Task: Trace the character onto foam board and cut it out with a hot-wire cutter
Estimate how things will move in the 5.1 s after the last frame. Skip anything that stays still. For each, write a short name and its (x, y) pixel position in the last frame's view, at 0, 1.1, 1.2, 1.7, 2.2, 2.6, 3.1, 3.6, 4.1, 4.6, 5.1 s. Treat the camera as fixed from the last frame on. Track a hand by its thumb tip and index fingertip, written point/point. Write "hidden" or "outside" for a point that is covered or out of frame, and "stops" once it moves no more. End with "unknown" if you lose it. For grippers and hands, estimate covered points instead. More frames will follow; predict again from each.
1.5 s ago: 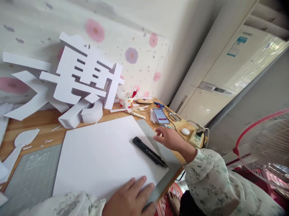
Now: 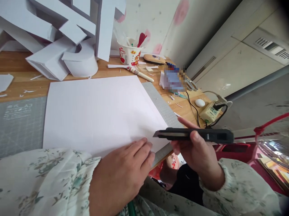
black utility knife: (195, 135) (193, 148) (192, 148) (194, 152) (198, 158) (207, 176) (209, 190) (207, 139) (199, 130) (195, 132) (196, 133)
left hand: (149, 166)/(153, 154) (149, 166)/(152, 154) (149, 165)/(152, 154) (148, 162)/(152, 153) (147, 163)/(153, 153) (148, 164)/(153, 154) (146, 166)/(152, 157) (148, 167)/(155, 158) stops
right hand: (191, 130)/(177, 120) (159, 141)/(160, 135) (159, 140)/(159, 135) (160, 142)/(161, 139) (162, 144)/(164, 143) (164, 150)/(167, 150) (170, 165)/(170, 163) (190, 136)/(182, 127) (169, 133)/(171, 136) (164, 135)/(168, 138) (164, 136)/(168, 139)

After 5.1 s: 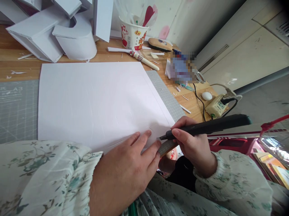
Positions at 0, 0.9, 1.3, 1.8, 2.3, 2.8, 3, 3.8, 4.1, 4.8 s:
black utility knife: (208, 127) (203, 125) (203, 125) (204, 119) (208, 115) (210, 111) (210, 108) (205, 103) (203, 100) (202, 98)
right hand: (170, 129)/(174, 132) (169, 129)/(173, 132) (166, 130)/(173, 135) (171, 128)/(176, 132) (175, 125)/(180, 128) (178, 121)/(182, 124) (177, 120)/(183, 123) (175, 121)/(180, 120) (171, 123)/(177, 120) (172, 118)/(176, 117)

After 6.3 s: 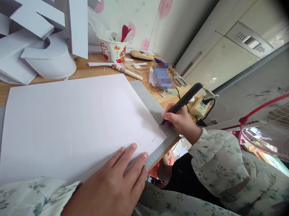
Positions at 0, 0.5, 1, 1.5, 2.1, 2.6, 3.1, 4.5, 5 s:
black utility knife: (182, 102) (183, 128) (187, 116) (187, 116) (187, 116) (187, 116) (187, 116) (187, 116) (183, 131)
white foam board sheet: (80, 127) (80, 127) (80, 127) (92, 125) (92, 129) (93, 128) (92, 127) (84, 126) (88, 124)
small white foam offcut: hidden hidden hidden hidden hidden hidden (220, 155) (192, 117) (189, 105)
left hand: (142, 188)/(147, 168) (141, 185)/(148, 167) (136, 178)/(146, 161) (137, 177)/(151, 156) (137, 199)/(153, 160) (140, 200)/(154, 162) (139, 200)/(154, 162) (129, 192)/(154, 167) (139, 199)/(153, 169)
right hand: (161, 114)/(168, 115) (171, 113)/(165, 109) (165, 129)/(159, 129) (168, 127)/(164, 114) (178, 137)/(171, 130) (174, 141)/(171, 130) (175, 137)/(173, 132) (184, 109)/(190, 114) (168, 115)/(171, 105)

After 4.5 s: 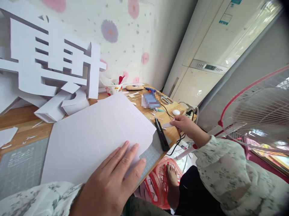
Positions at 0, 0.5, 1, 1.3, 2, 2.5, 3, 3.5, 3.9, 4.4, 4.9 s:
black utility knife: (162, 134) (162, 134) (177, 131) (164, 149) (160, 156) (161, 155) (157, 158) (155, 152) (154, 149) (155, 147) (155, 147)
white foam board sheet: (98, 142) (101, 140) (101, 140) (104, 139) stops
small white foam offcut: (168, 125) (164, 117) stops
left hand: (127, 172)/(144, 163) (132, 174)/(144, 164) (134, 172)/(145, 163) (134, 174)/(145, 163) (136, 173)/(145, 163) (137, 173)/(145, 164) (137, 174)/(147, 163) (133, 175)/(144, 161) (131, 176)/(145, 160) stops
right hand: (169, 121)/(174, 124) (159, 128)/(161, 120) (168, 136)/(170, 130) (153, 143)/(154, 146) (149, 151)/(152, 153) (150, 147)/(154, 151) (147, 167)/(148, 158) (151, 165)/(147, 146) (148, 161)/(148, 147) (152, 159)/(148, 145) (152, 160)/(148, 146)

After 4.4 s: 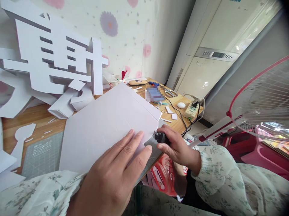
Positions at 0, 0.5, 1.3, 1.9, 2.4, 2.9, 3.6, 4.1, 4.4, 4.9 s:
black utility knife: (160, 137) (160, 137) (161, 136) (162, 135) (161, 136) (162, 135) (165, 134) (164, 135) (167, 130) (164, 134)
left hand: (137, 162)/(150, 150) (137, 163)/(150, 149) (135, 163)/(150, 150) (136, 166)/(150, 152) (135, 166)/(151, 152) (134, 164)/(150, 151) (136, 166)/(151, 154) (135, 165)/(150, 154) (135, 167)/(150, 158) (134, 167)/(150, 157)
right hand: (157, 148)/(153, 136) (158, 149)/(154, 136) (159, 147)/(154, 137) (162, 146)/(155, 134) (161, 149)/(154, 137) (161, 146)/(155, 135) (165, 144)/(157, 134) (164, 146)/(156, 135) (167, 139)/(160, 133) (166, 146)/(157, 138)

